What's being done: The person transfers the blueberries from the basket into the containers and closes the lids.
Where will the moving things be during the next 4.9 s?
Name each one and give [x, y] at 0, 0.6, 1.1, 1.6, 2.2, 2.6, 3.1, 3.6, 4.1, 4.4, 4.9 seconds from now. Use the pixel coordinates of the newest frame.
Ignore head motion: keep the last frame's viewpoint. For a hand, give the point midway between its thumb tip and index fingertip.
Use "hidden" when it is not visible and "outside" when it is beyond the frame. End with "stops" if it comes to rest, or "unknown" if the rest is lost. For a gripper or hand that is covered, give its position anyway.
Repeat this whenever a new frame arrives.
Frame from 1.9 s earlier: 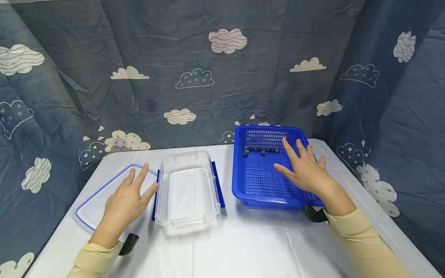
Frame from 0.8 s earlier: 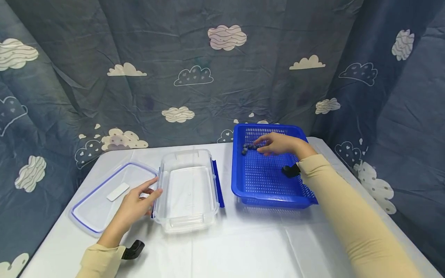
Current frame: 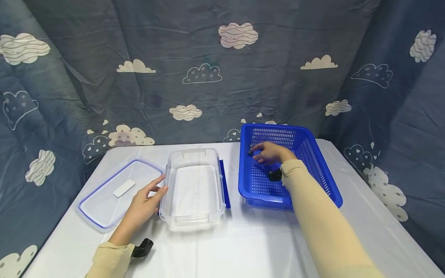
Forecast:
blueberry: [250, 153] [250, 153] [250, 153] [250, 153] [251, 152] [253, 147] [255, 139] [246, 138] [232, 137] [223, 140] [203, 148]
right hand: [259, 155] [256, 155] [256, 154] [256, 154] [257, 153] [260, 148] [261, 140] [252, 138] [237, 138] [228, 139] [211, 149]

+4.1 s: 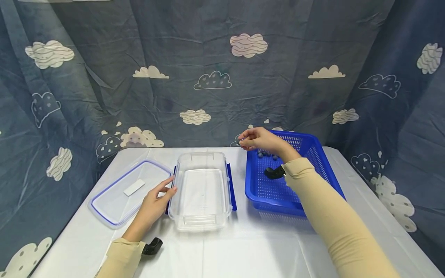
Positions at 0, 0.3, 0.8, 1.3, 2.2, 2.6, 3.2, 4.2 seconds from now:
blueberry: [241, 141] [231, 143] [212, 151] [200, 164] [191, 169] stops
right hand: [245, 142] [236, 143] [219, 152] [207, 164] [203, 168] [205, 165] [211, 158] [237, 143]

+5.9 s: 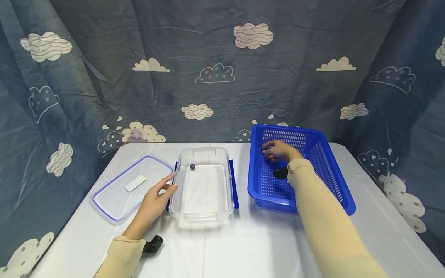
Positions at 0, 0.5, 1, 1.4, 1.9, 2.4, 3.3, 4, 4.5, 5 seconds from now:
blueberry: [264, 151] [264, 151] [264, 151] [264, 151] [264, 152] [265, 152] [266, 146] [262, 131] [247, 127] [230, 131]
right hand: [269, 150] [270, 151] [270, 152] [270, 153] [272, 155] [272, 154] [272, 147] [267, 132] [254, 128] [236, 132]

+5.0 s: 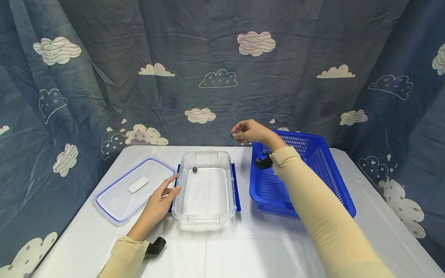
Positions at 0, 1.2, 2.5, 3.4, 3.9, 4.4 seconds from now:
blueberry: [233, 134] [204, 154] [204, 168] stops
right hand: [239, 135] [210, 154] [207, 163] [221, 147] [240, 141] [260, 141]

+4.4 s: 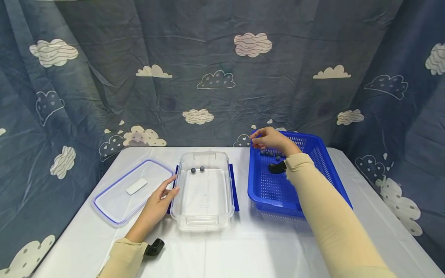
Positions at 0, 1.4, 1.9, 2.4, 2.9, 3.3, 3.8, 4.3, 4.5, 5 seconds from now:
blueberry: [277, 158] [277, 158] [277, 158] [277, 158] [278, 159] [278, 158] [274, 153] [268, 144] [267, 142] [264, 138]
right hand: [258, 141] [285, 153] [285, 158] [284, 160] [284, 160] [284, 160] [279, 154] [273, 145] [273, 143] [270, 138]

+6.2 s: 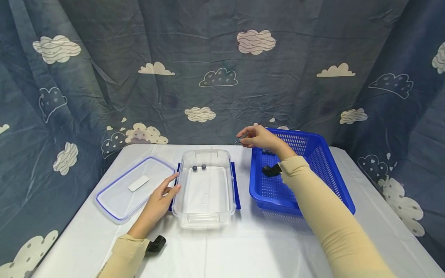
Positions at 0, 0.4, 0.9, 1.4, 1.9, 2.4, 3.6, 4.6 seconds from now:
blueberry: [238, 139] [230, 142] [216, 148] [205, 160] [197, 171] [196, 174] [196, 179] [196, 179]
right hand: [245, 140] [236, 143] [223, 149] [211, 159] [203, 169] [201, 171] [205, 166] [218, 154]

